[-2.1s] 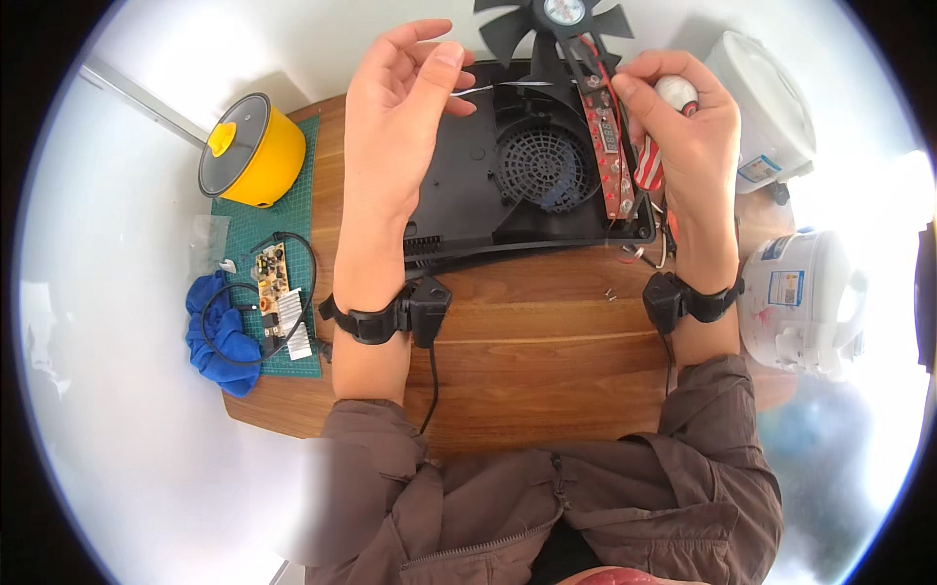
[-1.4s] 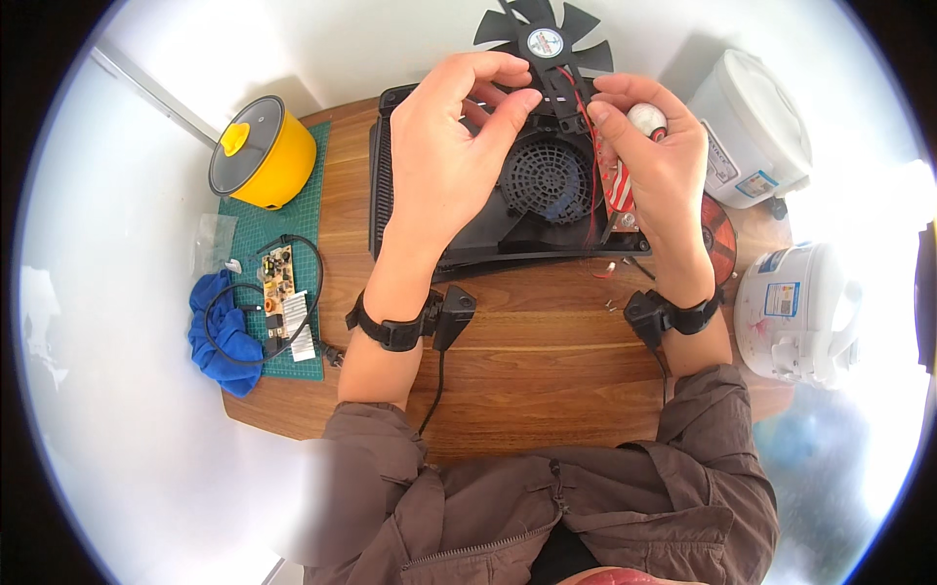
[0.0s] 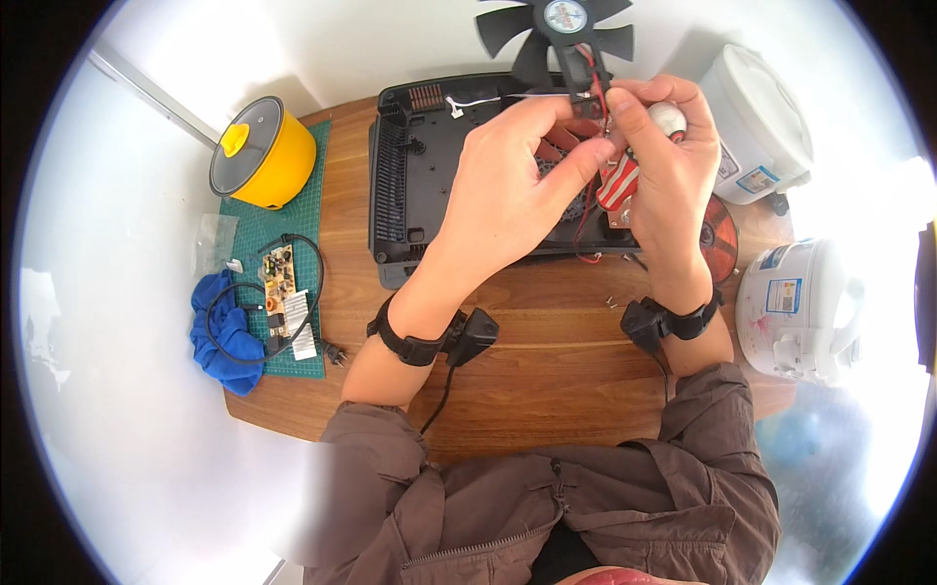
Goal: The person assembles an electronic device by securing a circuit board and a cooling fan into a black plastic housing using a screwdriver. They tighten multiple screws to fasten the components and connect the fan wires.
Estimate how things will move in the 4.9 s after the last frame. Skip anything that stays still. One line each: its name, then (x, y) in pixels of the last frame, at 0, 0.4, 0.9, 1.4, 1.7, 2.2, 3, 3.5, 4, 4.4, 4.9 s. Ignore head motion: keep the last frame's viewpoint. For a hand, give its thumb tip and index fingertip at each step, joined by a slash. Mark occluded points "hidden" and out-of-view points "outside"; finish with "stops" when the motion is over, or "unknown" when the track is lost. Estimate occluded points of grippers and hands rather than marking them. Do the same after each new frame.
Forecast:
black cooling fan: (565, 20) (525, 15) (486, 7) (547, 37) (578, 80) (618, 75) (664, 144) (611, 109) (567, 93) (547, 125) (555, 160)
stars-and-stripes screwdriver: (622, 175) (602, 192) (597, 191) (687, 200) (679, 215) (681, 182) (683, 187) (736, 171) (665, 159) (662, 181) (659, 201)
left hand: (605, 148)/(596, 121) (543, 95)/(555, 118) (522, 86)/(532, 99) (522, 96)/(527, 77) (473, 100)/(486, 68) (491, 108)/(490, 89) (585, 220)/(570, 200) (515, 97)/(529, 83) (486, 72)/(494, 68) (501, 118)/(529, 113) (533, 154)/(530, 135)
right hand: (617, 93)/(633, 91) (570, 123)/(582, 105) (544, 148)/(544, 126) (738, 117)/(689, 77) (719, 134)/(664, 86) (720, 80)/(691, 61) (721, 86)/(694, 60) (702, 121)/(702, 103) (620, 107)/(629, 105) (568, 171)/(570, 173) (580, 216)/(572, 211)

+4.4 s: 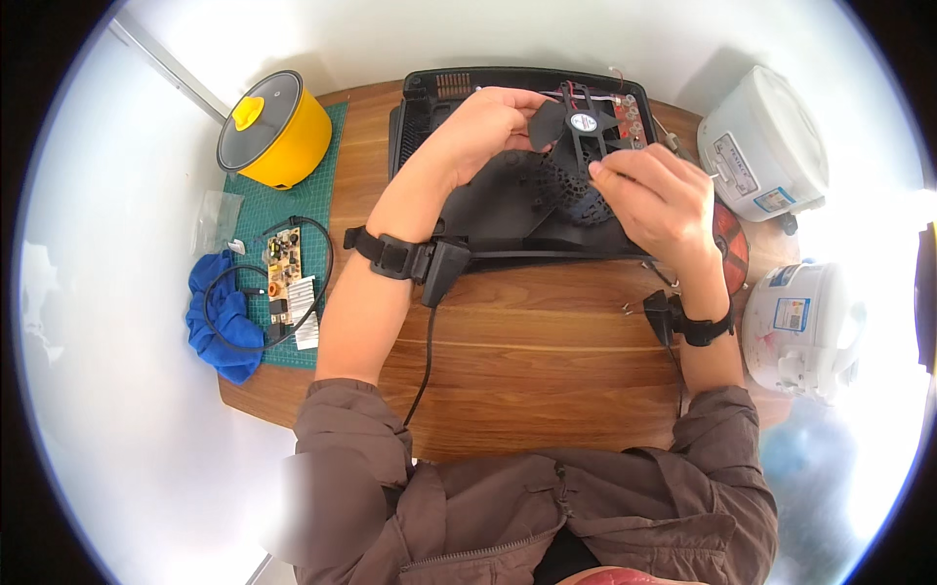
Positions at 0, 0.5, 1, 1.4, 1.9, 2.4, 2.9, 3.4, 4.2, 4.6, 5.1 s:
black cooling fan: (583, 126) (583, 161) (588, 161) (586, 162) stops
stars-and-stripes screwdriver: (694, 195) (685, 213) (688, 213) (686, 211) (681, 217) (685, 228) (685, 232) (689, 238) (715, 240) (697, 243) (705, 255)
left hand: (534, 114)/(561, 112) (561, 154)/(558, 134) (546, 162)/(549, 137) (555, 129)/(553, 121) (558, 125)/(566, 118) (557, 115)/(565, 115) (565, 138)/(559, 117) (577, 170)/(563, 125) (579, 171)/(561, 122) (582, 167)/(557, 126) (572, 158)/(556, 123)
right hand: (604, 175)/(607, 178) (606, 221)/(599, 215) (608, 217)/(605, 211) (607, 217)/(604, 209) (600, 223)/(597, 219) (600, 222)/(587, 215) (595, 228)/(595, 218) (595, 226)/(602, 226) (614, 219)/(620, 209) (610, 232)/(608, 234) (611, 215)/(608, 198)

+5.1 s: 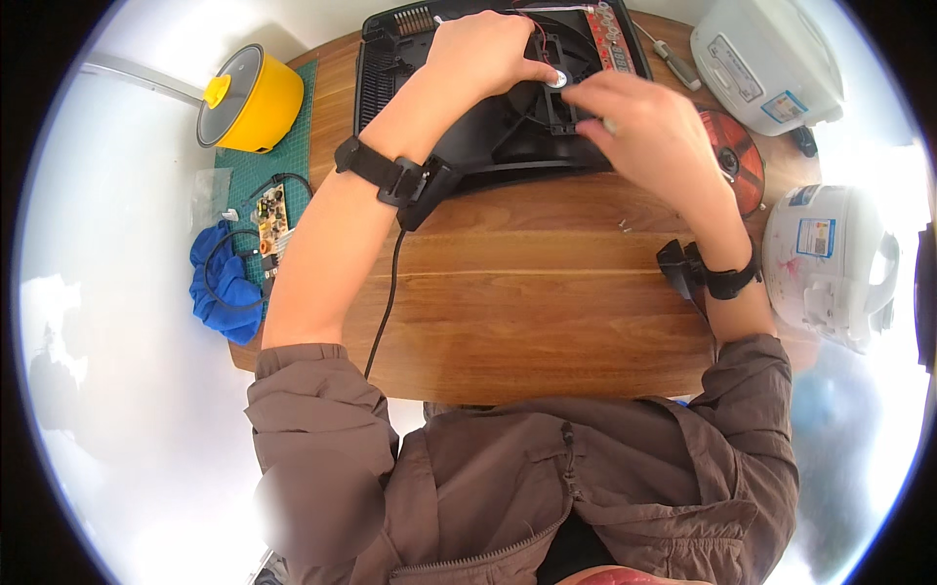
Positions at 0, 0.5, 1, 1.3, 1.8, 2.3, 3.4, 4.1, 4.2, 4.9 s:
stars-and-stripes screwdriver: (703, 158) (756, 84) (742, 79) (729, 77) (740, 73) (734, 121) (766, 136) (758, 150) (757, 156) (736, 174)
small silver screw: (622, 222) (622, 222) hidden hidden hidden hidden (625, 226) (631, 219) (629, 211) (629, 202)
left hand: (543, 70)/(521, 39) (603, 158)/(606, 140) (601, 230)/(618, 219) (601, 233)/(610, 223) (601, 223)/(602, 216) (592, 221)/(592, 212) (615, 226)/(622, 218) (630, 212)/(630, 225) (628, 201)/(628, 220) (624, 186)/(627, 213)
right hand: (585, 119)/(578, 100) (716, 39)/(710, 19) (701, 37)/(693, 23) (688, 42)/(680, 26) (699, 42)/(689, 29) (723, 24)/(710, 12) (821, 52)/(795, 19) unknown

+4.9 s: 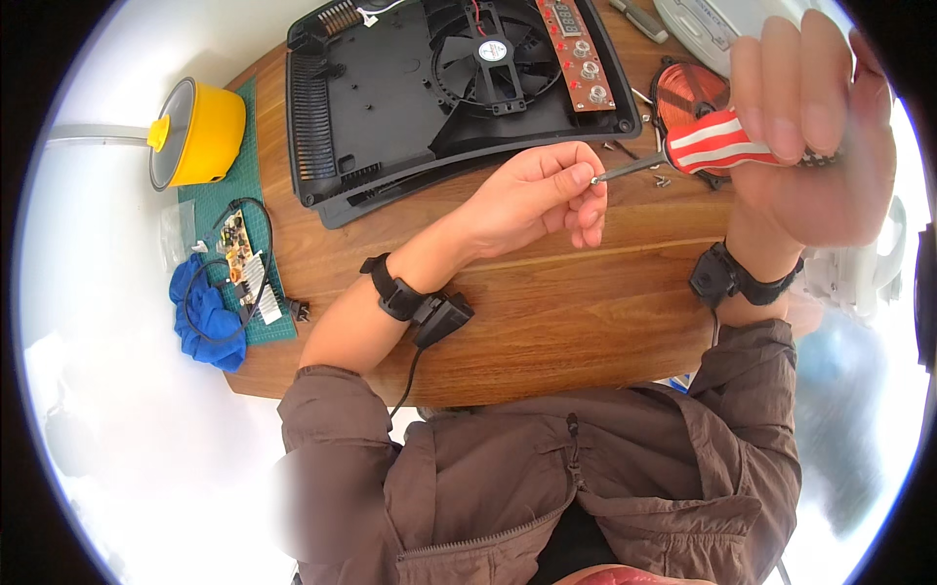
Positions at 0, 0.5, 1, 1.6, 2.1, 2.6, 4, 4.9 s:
stars-and-stripes screwdriver: (717, 142) (714, 143) (713, 164) (623, 17) (513, 24) (509, 33) (486, 31) (480, 41)
small silver screw: (594, 180) (596, 177) (608, 189) (538, 109) (513, 103) (517, 105) (513, 104) hidden
left hand: (587, 163)/(594, 192) (589, 160)/(598, 191) (600, 175)/(603, 200) (513, 111)/(518, 108) (502, 95)/(498, 87) (507, 100)/(496, 94) (477, 77)/(497, 74) (509, 115)/(499, 79)

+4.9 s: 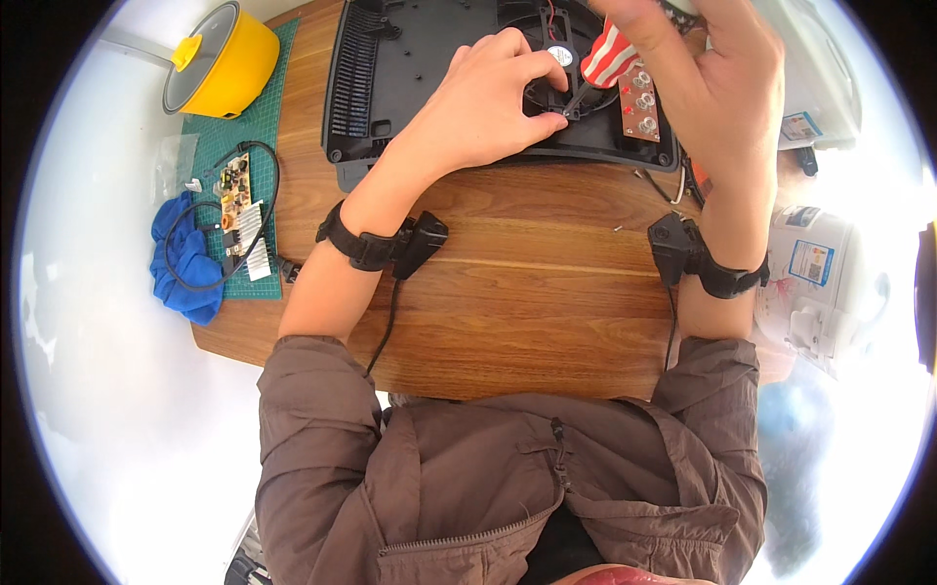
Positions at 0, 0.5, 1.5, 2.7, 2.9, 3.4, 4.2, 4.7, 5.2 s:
stars-and-stripes screwdriver: (609, 53) (598, 51) (598, 58) (630, 63) (609, 67) (609, 66) (608, 67) (597, 74) (601, 78)
left hand: (556, 122)/(556, 85) (552, 122)/(545, 100) (558, 121)/(546, 100) (552, 122)/(544, 101) (554, 123)/(543, 100) (550, 122)/(537, 100) (553, 122)/(546, 103) (549, 131)/(553, 97) (550, 131)/(554, 99)
right hand: outside outside (622, 3)/outside outside (664, 14)/outside (587, 9)/outside (609, 20)/outside (613, 27)/outside (617, 35)/outside

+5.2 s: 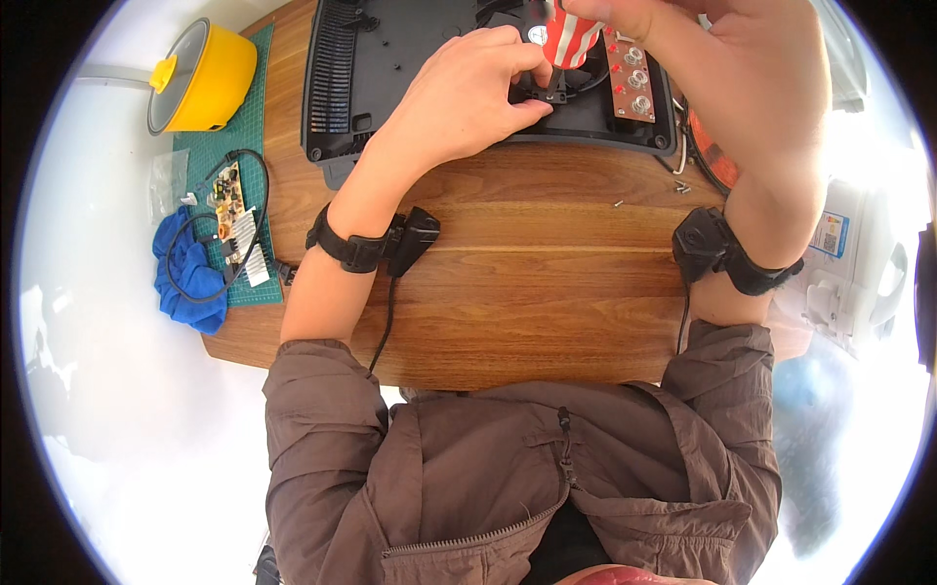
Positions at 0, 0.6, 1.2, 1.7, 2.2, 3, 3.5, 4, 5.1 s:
stars-and-stripes screwdriver: (571, 37) (586, 34) (616, 36) (669, 11) (674, 7) outside outside hidden hidden
small silver screw: (618, 203) (618, 203) (618, 203) (618, 203) hidden hidden hidden hidden outside
left hand: (539, 106)/(540, 72) (543, 106)/(534, 82) (539, 105)/(538, 79) (603, 146)/(608, 135) (610, 223)/(614, 207) (612, 222)/(610, 211) (600, 218)/(599, 210) (598, 77)/(613, 58) outside

